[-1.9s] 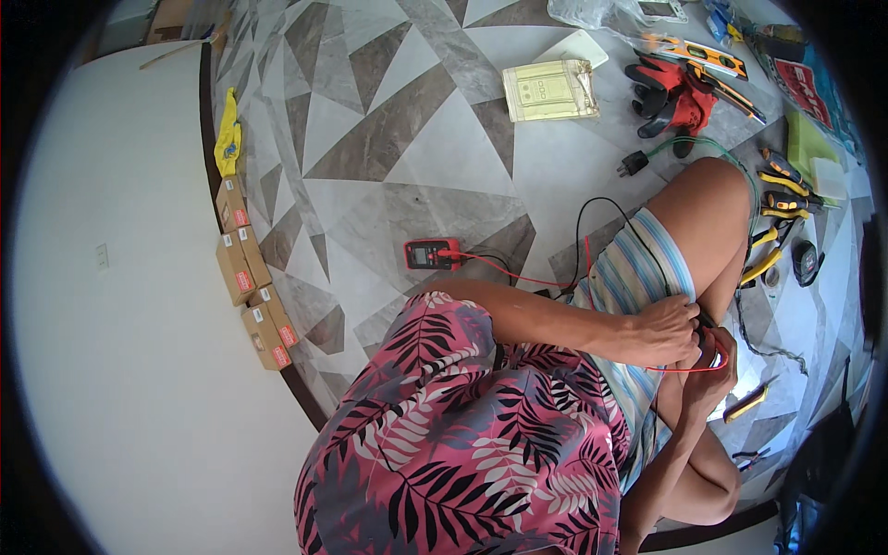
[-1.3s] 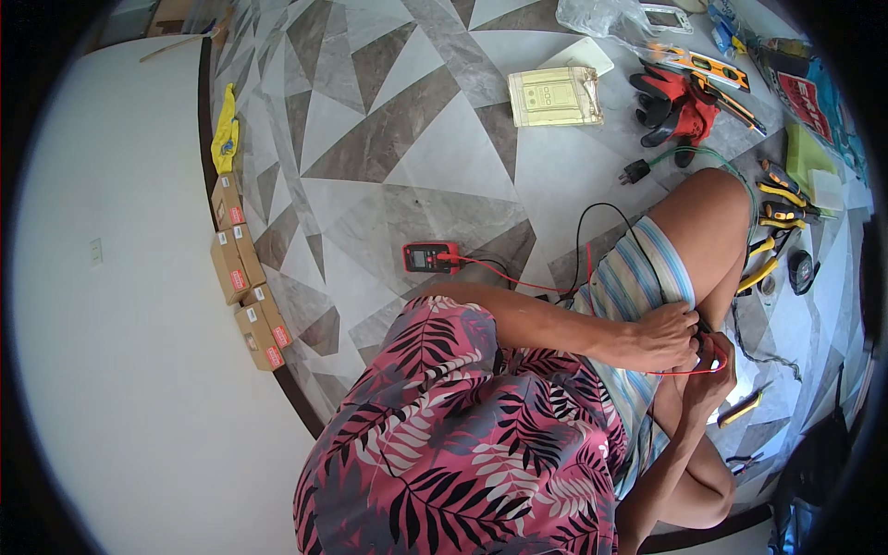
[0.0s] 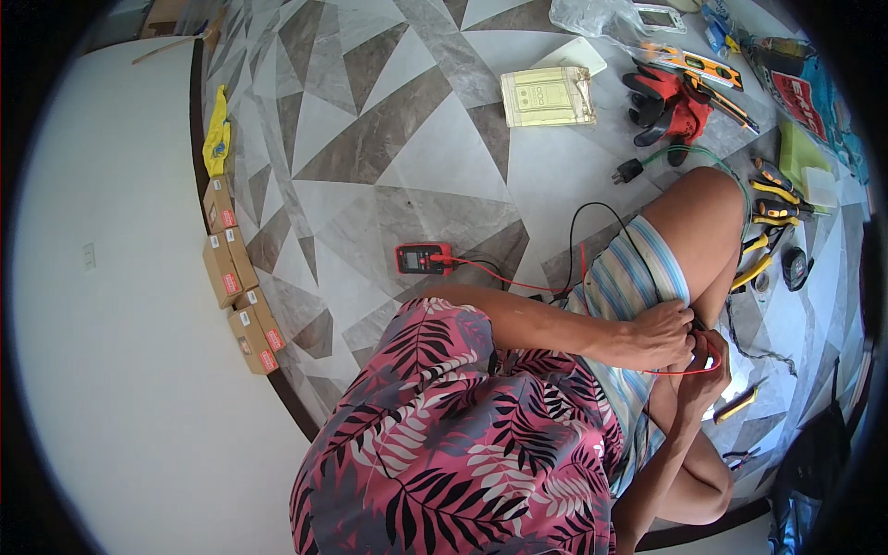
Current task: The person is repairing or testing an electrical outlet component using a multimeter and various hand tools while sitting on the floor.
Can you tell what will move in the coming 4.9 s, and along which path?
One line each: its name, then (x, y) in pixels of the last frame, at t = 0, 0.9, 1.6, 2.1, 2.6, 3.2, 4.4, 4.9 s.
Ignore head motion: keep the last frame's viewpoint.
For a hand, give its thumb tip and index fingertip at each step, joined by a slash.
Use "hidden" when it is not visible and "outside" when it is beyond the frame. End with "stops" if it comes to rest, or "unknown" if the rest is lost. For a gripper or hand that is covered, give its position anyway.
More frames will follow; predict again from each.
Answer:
red multimeter probe: (712, 347) (698, 362) (713, 337) (715, 337) (699, 343) stops
black multimeter probe: hidden hidden (688, 324) (677, 322) (678, 321) (679, 318) (660, 316) (659, 328)
thin dark wire: hidden hidden (676, 363) (674, 370) (661, 380) (667, 378) (656, 364) (663, 365)
left hand: (665, 353)/(667, 339) (670, 350)/(673, 344) (703, 342)/(697, 331) (694, 339)/(696, 324) (697, 255)/(691, 252) (693, 337)/(689, 336) (675, 333)/(673, 328) (683, 335)/(685, 321)
right hand: (701, 341)/(705, 334) (689, 358)/(702, 343) (687, 346)/(687, 333) (695, 348)/(689, 338) (679, 356)/(673, 346) (687, 356)/(680, 346) (674, 345)/(667, 339) (676, 346)/(671, 340)

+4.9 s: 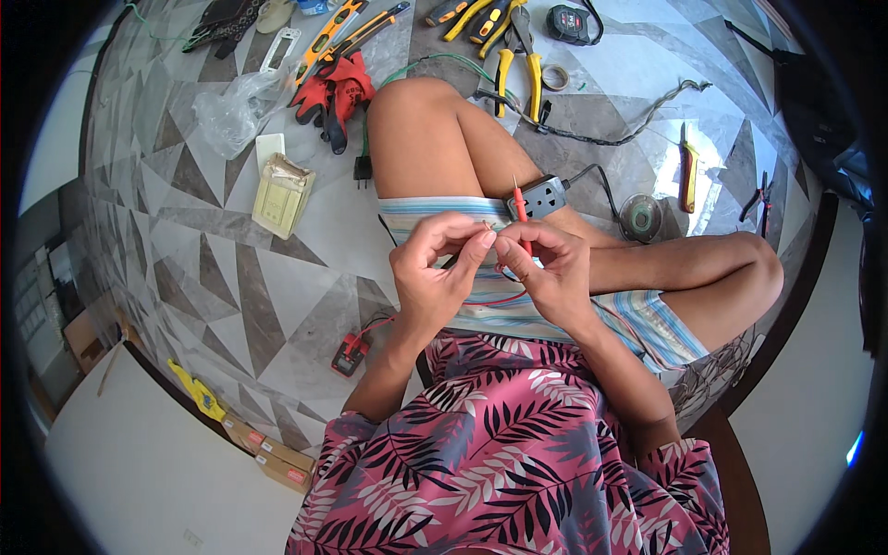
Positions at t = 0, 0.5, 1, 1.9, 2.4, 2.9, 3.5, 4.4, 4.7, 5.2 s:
red multimeter probe: (520, 207) (521, 210) (522, 195) (528, 196) (527, 193) (537, 199) (520, 236) (563, 189) (593, 192) (549, 216)
black multimeter probe: (452, 258) (456, 253) (453, 262) (462, 252) (465, 249) (472, 255) (471, 253) (470, 251) (464, 241) (457, 229)
thin dark wire: (504, 272) (501, 274) (500, 274) (503, 258) (504, 259) (508, 271) (588, 303) (558, 280) (568, 280) (566, 276)
left hand: (485, 234)/(475, 222) (489, 240)/(491, 218) (485, 243)/(473, 213) (494, 237)/(492, 226) (492, 237)/(491, 226) (501, 248)/(503, 247) (506, 264)/(493, 264) (492, 248)/(500, 228) (506, 242)/(516, 230) (507, 253)/(518, 222)
right hand: (498, 245)/(494, 243) (496, 251)/(494, 241) (499, 238)/(493, 220) (510, 233)/(506, 234) (506, 233)/(502, 235) (521, 242)/(513, 222) (521, 249)/(522, 253) (554, 244)/(534, 214) (585, 218)/(567, 189) (540, 224)/(539, 203)

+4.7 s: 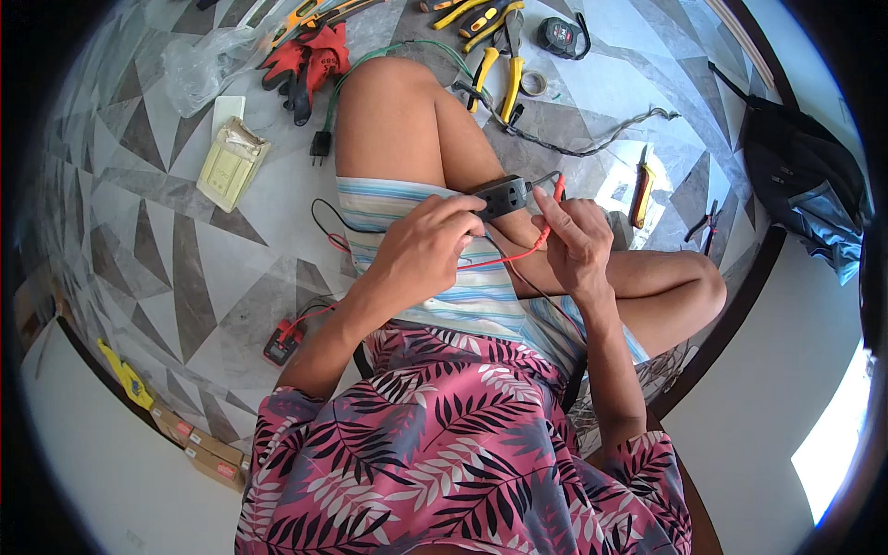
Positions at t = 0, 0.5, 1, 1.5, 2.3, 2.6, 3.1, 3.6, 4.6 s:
red multimeter probe: (556, 197) (510, 214) (505, 208) (529, 202) (528, 202) (528, 202) (525, 204) (537, 211) (533, 216)
black and gray outlet block: (498, 197) (493, 193) (492, 196) (512, 184) (515, 184) (514, 183) (514, 184) (523, 185) (493, 197)
thin dark wire: (523, 279) (519, 275) (515, 279) hidden hidden hidden hidden hidden (516, 260)
left hand: (464, 235)/(476, 224) (461, 247)/(476, 217) (468, 248)/(478, 225) (497, 253)/(488, 247) (498, 248)/(490, 239) (502, 243)/(492, 242) (499, 247)/(489, 240) (503, 251)/(494, 251) (479, 243)/(486, 228)
right hand: (544, 221)/(533, 191) (498, 222)/(502, 201) (498, 217)/(498, 200) (519, 210)/(515, 195) (518, 207)/(513, 195) (517, 210)/(514, 196) (515, 209)/(511, 198) (523, 218)/(518, 200) (512, 235)/(534, 209)

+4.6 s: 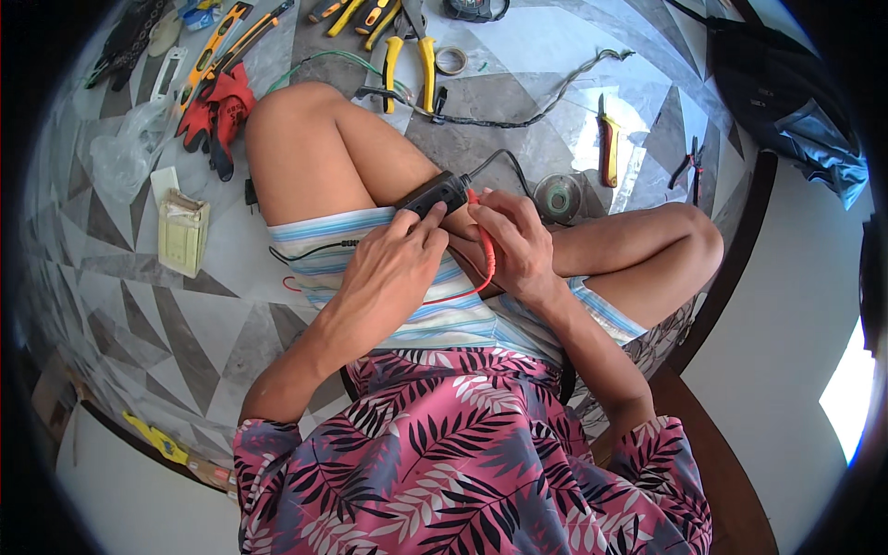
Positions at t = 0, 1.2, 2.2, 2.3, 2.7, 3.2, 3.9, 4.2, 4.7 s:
red multimeter probe: (477, 212) (504, 193) (499, 173) (499, 171) (497, 167) (505, 206) (467, 250) (470, 252) (482, 250)
black multimeter probe: (357, 243) hidden hidden hidden hidden hidden (380, 221) (379, 221) hidden
black and gray outlet block: (434, 198) (450, 188) (463, 175) (464, 173) (457, 173) (430, 192) (439, 193) (440, 193) (445, 182)
left hand: (424, 256)/(430, 237) (474, 254)/(468, 258) (480, 224)/(468, 226) (479, 222)/(468, 223) (476, 221)/(465, 219) (447, 241)/(454, 230) (428, 242)/(447, 225) (433, 240)/(447, 226) (459, 239)/(451, 227)
right hand: (461, 236)/(474, 206) (509, 194)/(486, 182) (492, 175)/(483, 165) (490, 175)/(482, 167) (488, 173)/(477, 168) (486, 202)/(475, 186) (472, 265)/(463, 259) (472, 263)/(466, 265) (490, 264)/(480, 260)

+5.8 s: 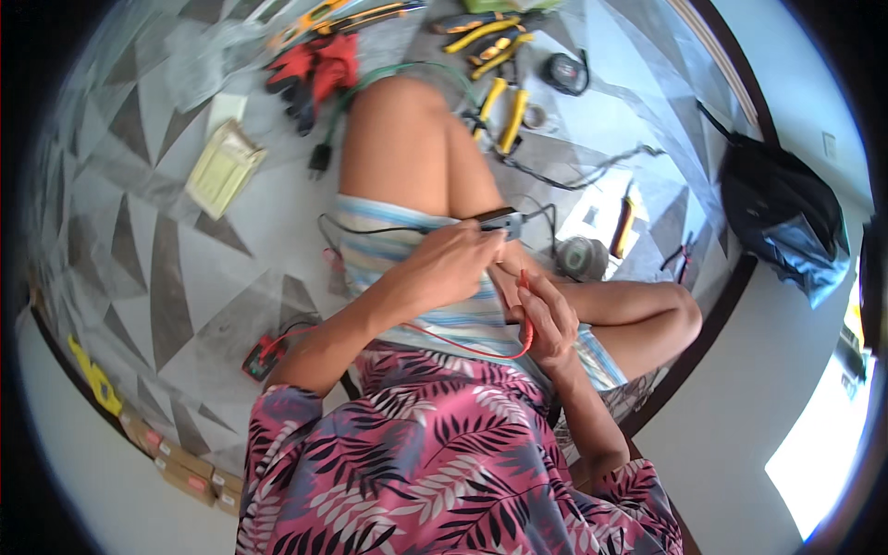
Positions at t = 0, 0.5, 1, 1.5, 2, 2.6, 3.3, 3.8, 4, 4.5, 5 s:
red multimeter probe: (524, 289) (546, 242) (537, 235) (566, 228) (554, 223) (558, 220) (551, 213) stops
black and gray outlet block: (497, 223) (500, 225) (499, 226) (517, 221) (509, 218) stops
thin dark wire: (499, 291) (513, 296) (517, 302) hidden hidden hidden hidden hidden hidden hidden hidden
left hand: (473, 268)/(500, 244) (483, 264)/(500, 242) (488, 265)/(501, 244) (518, 275)/(515, 280) (515, 266)/(507, 261) stops
right hand: (517, 300)/(520, 288) (538, 244)/(543, 229) (530, 235)/(534, 224) (553, 237)/(548, 222) (544, 224)/(537, 219) (543, 224)/(536, 219) (538, 216)/(534, 212) stops

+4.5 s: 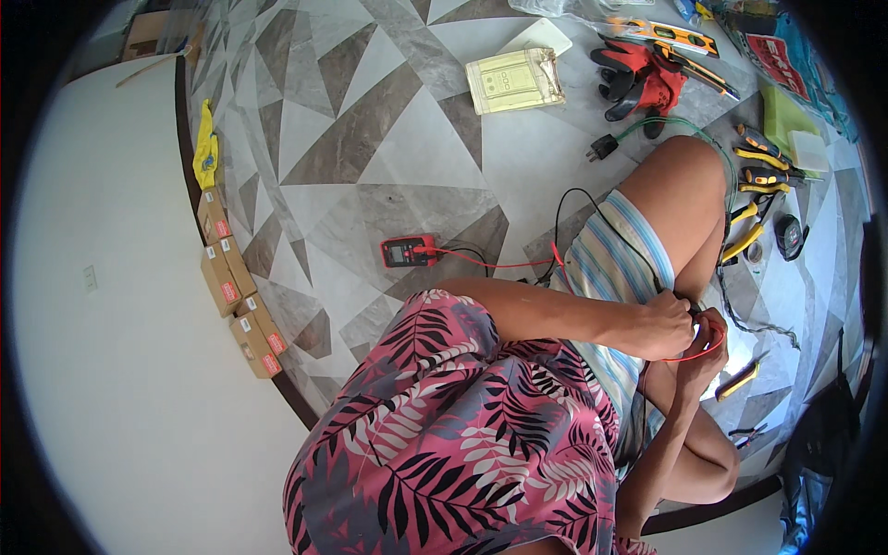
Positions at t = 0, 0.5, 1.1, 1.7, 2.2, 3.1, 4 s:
red multimeter probe: (716, 327) (714, 327) (692, 330) (701, 326) (692, 336) (694, 327) (694, 327)
left hand: (668, 341)/(663, 331) (668, 341)/(659, 335) (654, 334)/(666, 330) (647, 319)/(670, 321) (637, 322)/(660, 319) (646, 338)/(648, 329) (650, 342)/(653, 328)
right hand: (706, 320)/(705, 316) (703, 322)/(703, 315) (676, 326)/(695, 318) (693, 321)/(704, 317) (683, 335)/(696, 332) (688, 324)/(691, 315) (692, 327)/(693, 318)

